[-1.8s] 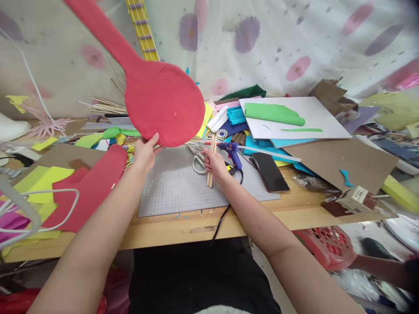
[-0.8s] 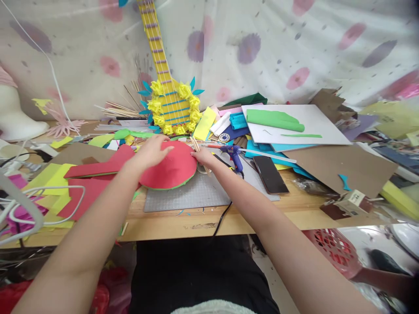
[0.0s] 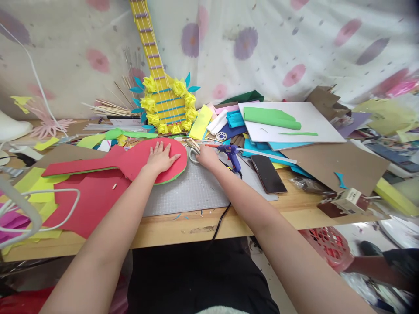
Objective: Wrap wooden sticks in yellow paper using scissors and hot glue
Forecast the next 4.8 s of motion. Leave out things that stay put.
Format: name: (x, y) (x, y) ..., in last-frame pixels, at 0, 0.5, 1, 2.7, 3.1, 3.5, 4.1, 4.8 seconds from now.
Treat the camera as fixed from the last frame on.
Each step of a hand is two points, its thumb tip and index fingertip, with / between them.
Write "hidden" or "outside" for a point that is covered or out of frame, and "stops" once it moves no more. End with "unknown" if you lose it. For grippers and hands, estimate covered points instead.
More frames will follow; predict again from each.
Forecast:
red guitar-shaped cutout: (144, 160) (145, 154) (146, 149) (144, 139) (142, 149) stops
bundle of wooden sticks: (198, 149) (200, 146) (199, 158) (204, 169) stops
yellow crepe paper sheet: (201, 122) (201, 122) (201, 122) (203, 116) (210, 107) (173, 131) (179, 156) (173, 150)
white-handled scissors: (193, 155) (195, 150) (201, 146) stops
right hand: (198, 156)/(200, 151) (195, 146)/(199, 147) (199, 159)/(198, 157) (188, 134)/(192, 131) (198, 120)/(196, 116) (198, 132)/(192, 139) (184, 154)/(189, 146) (198, 154)/(195, 146)

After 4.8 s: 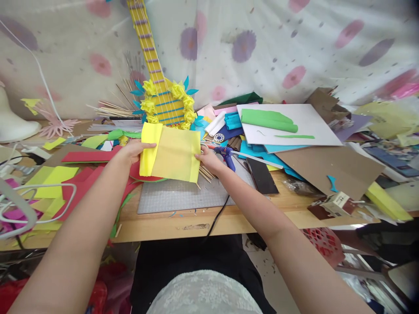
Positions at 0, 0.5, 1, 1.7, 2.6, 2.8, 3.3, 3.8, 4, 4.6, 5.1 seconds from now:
red guitar-shaped cutout: (134, 164) (134, 164) (134, 164) (133, 160) (132, 148) stops
bundle of wooden sticks: (206, 173) (206, 173) (192, 164) stops
yellow crepe paper sheet: (170, 153) (163, 157) (155, 161) (153, 156) (171, 157) (171, 154) (176, 179) (175, 184) (178, 186) (177, 191) (179, 191)
single wooden stick: hidden hidden hidden hidden (190, 145) (192, 145) (188, 154) (186, 159) (186, 155) (202, 149) (187, 156)
left hand: (157, 146)/(158, 142) (152, 149)/(156, 147) (150, 147)/(150, 147) (149, 144)/(150, 141) (165, 153)/(167, 148) (162, 150)/(165, 146) (161, 185)/(161, 187) (179, 185)/(182, 174) (182, 189)/(183, 176) (180, 173)/(182, 170) (181, 161)/(183, 158)
right hand: (194, 156)/(191, 148) (192, 151)/(186, 152) (192, 176)/(195, 173) (163, 162)/(174, 155) (189, 153)/(189, 157) (190, 152)/(191, 155) (194, 163)/(194, 163) (189, 168)/(189, 167) (193, 166)/(193, 165) (201, 154)/(200, 157) (193, 162)/(193, 162)

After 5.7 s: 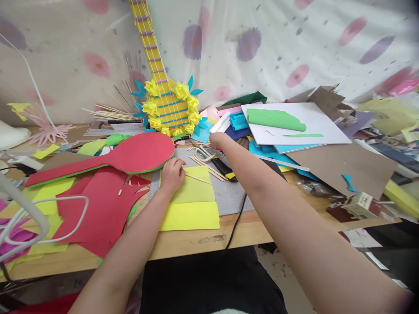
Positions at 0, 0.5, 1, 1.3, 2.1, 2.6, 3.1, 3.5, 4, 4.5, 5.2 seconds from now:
single wooden stick: (196, 178) (196, 179) (198, 180) (197, 178) (194, 173) (193, 171) (192, 169) (191, 163) (195, 163) (197, 163) (198, 156)
left hand: (180, 169)/(186, 166) (181, 166)/(185, 163) (195, 179)/(194, 173) (194, 178)/(194, 177) (187, 177)/(186, 170) (181, 172)/(183, 171) (183, 166)/(186, 165) (186, 163)/(187, 164) (184, 166)/(186, 165) (192, 166)/(197, 165) (183, 159)/(187, 158)
right hand: (213, 147)/(211, 143) (199, 142)/(200, 140) (215, 165)/(206, 159) (205, 169)/(204, 165) (206, 176)/(205, 175) (211, 176)/(205, 173) (208, 168)/(207, 167) (202, 164)/(202, 163) (205, 165)/(206, 158) (208, 163)/(207, 161) (210, 164)/(207, 159)

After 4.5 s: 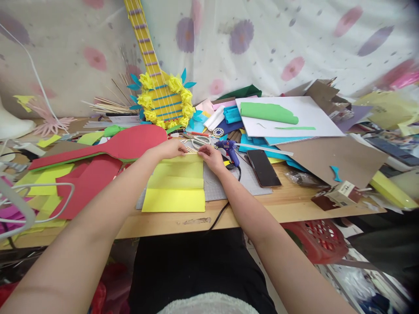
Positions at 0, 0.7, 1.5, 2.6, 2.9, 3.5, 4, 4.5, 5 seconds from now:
single wooden stick: (188, 153) (190, 147) (180, 151) (176, 150) (178, 152) (179, 152) (180, 152) stops
blue hot glue gun: (228, 149) (228, 149) (227, 147) (208, 157) stops
left hand: (183, 155)/(188, 155) (175, 149)/(179, 149) (184, 153)/(184, 150) (179, 149)/(180, 148) (179, 150)/(181, 150) (181, 151)/(183, 151) (182, 151)/(184, 152) (185, 152)/(187, 153) (186, 153)/(188, 154)
right hand: (199, 153)/(199, 151) (201, 155)/(199, 150) (225, 154)/(231, 155) (206, 162)/(209, 167) (204, 164)/(211, 169) stops

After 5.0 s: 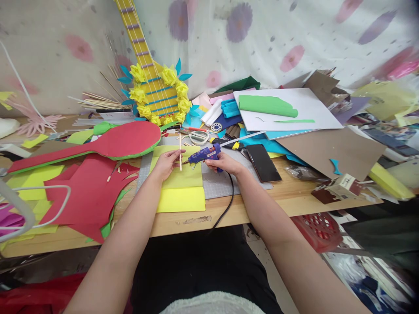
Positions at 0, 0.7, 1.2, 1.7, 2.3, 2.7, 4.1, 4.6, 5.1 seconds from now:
single wooden stick: (180, 151) (180, 151) (180, 149) (181, 152) (182, 153) (183, 154) (185, 159) stops
blue hot glue gun: (206, 155) (205, 155) (203, 157) (208, 151) (206, 153) (207, 150) (215, 143) (218, 141) (223, 143)
left hand: (183, 150)/(185, 151) (182, 150)/(185, 149) (182, 149)/(185, 149) (184, 151)/(187, 151) (184, 151)/(187, 153) (186, 152)/(188, 154) (189, 156)/(191, 158) stops
right hand: (204, 162)/(212, 166) (204, 161)/(209, 166) (203, 165)/(208, 169) (206, 158)/(210, 164) (205, 160)/(213, 165) (205, 157)/(214, 162) (210, 148)/(218, 154) (212, 145)/(219, 151) unknown

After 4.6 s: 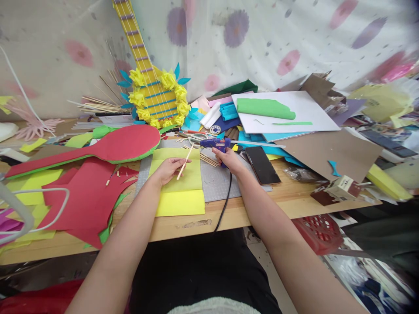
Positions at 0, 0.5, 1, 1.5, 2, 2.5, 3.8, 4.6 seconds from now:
yellow crepe paper sheet: (179, 181) (179, 181) (179, 181) (179, 181) (179, 181) (177, 182) (168, 191) (168, 191)
single wooden stick: (185, 162) (186, 162) (178, 152) (177, 152) (176, 151) (192, 135) (185, 154) (185, 154)
blue hot glue gun: (217, 144) (222, 145) (227, 146) stops
left hand: (189, 160)/(191, 162) (188, 160)/(190, 162) (179, 152)/(182, 151) (179, 151)/(180, 151) (178, 152)/(179, 150) (190, 160)/(190, 156) (192, 181)/(197, 169) (193, 181)/(197, 169)

